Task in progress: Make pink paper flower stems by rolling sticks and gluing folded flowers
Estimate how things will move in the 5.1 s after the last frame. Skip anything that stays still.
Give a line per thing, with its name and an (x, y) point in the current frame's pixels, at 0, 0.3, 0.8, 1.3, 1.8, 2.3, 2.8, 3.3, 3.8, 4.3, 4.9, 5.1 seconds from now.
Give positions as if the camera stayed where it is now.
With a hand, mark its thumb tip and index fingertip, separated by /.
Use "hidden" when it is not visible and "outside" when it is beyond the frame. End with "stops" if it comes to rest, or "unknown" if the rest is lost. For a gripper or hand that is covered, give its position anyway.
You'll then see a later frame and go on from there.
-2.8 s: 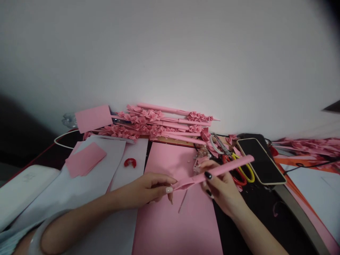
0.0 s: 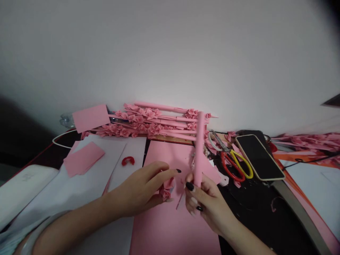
rolled pink paper stick: (199, 152) (191, 160) (185, 161) (186, 160) (183, 161) (185, 162) (193, 158) (221, 160) (227, 170) (220, 171) (218, 171) (216, 172)
pink paper flower cluster on white cone: (165, 190) (177, 196) (186, 199) (188, 199) (188, 201) (189, 202) (190, 195) (180, 180) stops
left hand: (168, 190)/(178, 175) (178, 205)/(184, 183) (180, 206)/(184, 184) (180, 206)/(185, 184) (180, 204)/(186, 187) (182, 204)/(185, 189) (172, 190)/(186, 186) (166, 179)/(177, 167) (165, 178)/(177, 166) (166, 181)/(178, 169) stops
right hand: (190, 185)/(188, 185) (182, 196)/(184, 192) (185, 198)/(183, 197) (185, 196)/(185, 195) (185, 204)/(184, 198) (184, 203)/(183, 198) (187, 199)/(189, 198) (208, 170)/(202, 175) (208, 171)/(211, 171) (205, 170)/(205, 170) (204, 171)/(203, 170) (203, 170)/(202, 169)

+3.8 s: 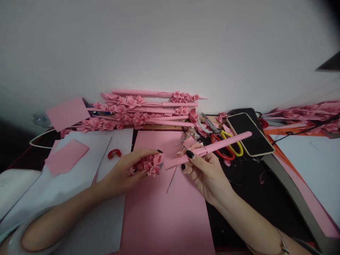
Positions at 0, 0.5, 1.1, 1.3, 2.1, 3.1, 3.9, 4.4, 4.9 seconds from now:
rolled pink paper stick: (208, 149) (202, 151) (201, 152) (199, 152) (200, 152) (200, 153) (205, 150) (208, 149) (207, 149)
pink paper flower cluster on white cone: (149, 164) (150, 166) (151, 166) (151, 166) (153, 169) (151, 167) (152, 169) (153, 170) (154, 171)
left hand: (149, 166)/(159, 152) (150, 168)/(160, 154) (149, 167)/(160, 155) (149, 166)/(159, 155) (150, 170)/(162, 159) (151, 168)/(159, 157) (150, 169)/(161, 159) (149, 170)/(162, 159) (150, 174)/(164, 162)
right hand: (189, 153)/(193, 152) (187, 152)/(187, 152) (186, 153)/(186, 152) (186, 153)/(185, 152) (185, 153)/(185, 155) (186, 154)/(185, 155) (186, 155)/(188, 157) (185, 155)/(189, 155) (179, 164)/(184, 159)

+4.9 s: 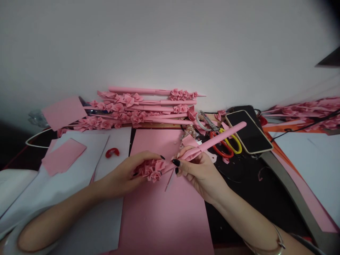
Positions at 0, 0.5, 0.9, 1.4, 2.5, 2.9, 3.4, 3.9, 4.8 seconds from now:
rolled pink paper stick: (205, 147) (218, 155) (231, 164) (225, 159) (234, 194) (234, 210) (229, 200) (226, 181) (221, 164)
pink paper flower cluster on white cone: (151, 169) (154, 170) (153, 172) (153, 174) (152, 174) (151, 173) (153, 177) (155, 176) (150, 170)
left hand: (148, 172)/(161, 160) (155, 176)/(166, 160) (151, 180)/(165, 163) (152, 183)/(166, 164) (152, 182)/(165, 164) (150, 182)/(164, 164) (153, 184)/(167, 167) (156, 184)/(168, 171) (151, 175)/(163, 166)
right hand: (177, 161)/(182, 157) (175, 166)/(181, 166) (173, 175)/(182, 176) (172, 172)/(181, 174) (173, 180)/(179, 187) (170, 185)/(176, 193) (169, 186)/(175, 193) (167, 183)/(170, 181) (182, 158)/(191, 173)

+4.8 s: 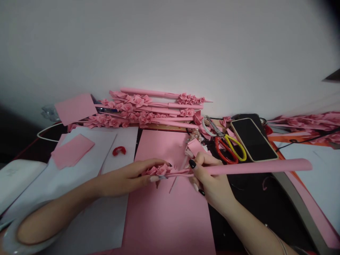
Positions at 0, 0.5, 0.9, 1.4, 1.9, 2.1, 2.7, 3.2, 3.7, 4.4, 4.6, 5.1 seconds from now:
rolled pink paper stick: (231, 169) (231, 171) (229, 171) (231, 172) (221, 158) (220, 151) (234, 163) (239, 164) (238, 164) (239, 164) (229, 149) (223, 148)
pink paper flower cluster on white cone: (158, 171) (161, 173) (160, 174) (161, 172) (168, 162) (170, 162) (172, 169) (174, 171) (175, 171) (170, 162) (160, 153) (159, 152)
left hand: (160, 175)/(171, 167) (161, 177)/(172, 168) (162, 178)/(172, 171) (162, 181)/(172, 164) (156, 166)/(149, 171) (153, 166)/(148, 172) (154, 170)/(150, 178) (156, 172)/(154, 181) (156, 172)/(154, 181) (151, 162)/(148, 168) (143, 154)/(140, 157) (144, 155)/(141, 161)
right hand: (191, 161)/(200, 176) (189, 164)/(199, 178) (189, 163)/(198, 178) (180, 173)/(186, 175) (192, 153)/(195, 163) (193, 154)/(197, 172) (191, 161)/(202, 174) (190, 163)/(200, 176) (190, 162)/(197, 176) (198, 157)/(200, 168) (215, 145)/(212, 150) (212, 144)/(213, 153)

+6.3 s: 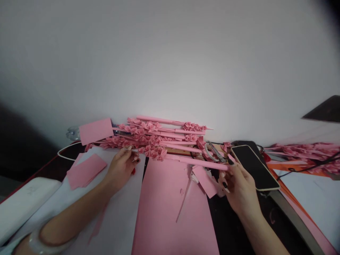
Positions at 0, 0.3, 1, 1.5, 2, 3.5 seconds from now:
rolled pink paper stick: (195, 162) (190, 158) (185, 137) (200, 140) stops
pink paper flower cluster on white cone: (152, 152) (150, 148) (148, 136) (164, 124) stops
finished pink paper flower stem: (174, 123) (174, 123) (174, 123) (174, 140) (171, 139) (183, 131)
left hand: (135, 148)/(133, 151) (130, 145)/(133, 147) (137, 151)/(138, 158) (139, 152)/(139, 159) (141, 153)/(139, 161) (152, 173)/(151, 179)
right hand: (226, 164)/(228, 170) (214, 161)/(216, 168) (201, 141)/(198, 139) (199, 144)/(202, 136) (185, 142)/(180, 134) (210, 168)/(213, 173)

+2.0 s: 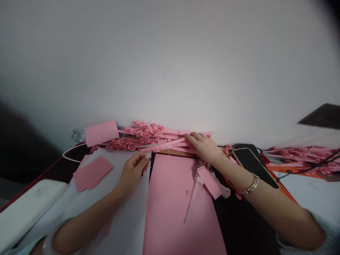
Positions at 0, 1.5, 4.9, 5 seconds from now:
finished pink paper flower stem: (177, 142) (187, 134) stops
small pink paper rectangle: (210, 182) (214, 177) (223, 155) (223, 155)
stack of pink paper squares: (93, 174) (93, 174) hidden (105, 154)
left hand: (150, 155)/(148, 163) (162, 175)/(161, 181) unknown
right hand: (190, 144)/(186, 137) (216, 171)/(219, 175) (205, 199)/(206, 216) (205, 196)/(205, 211)

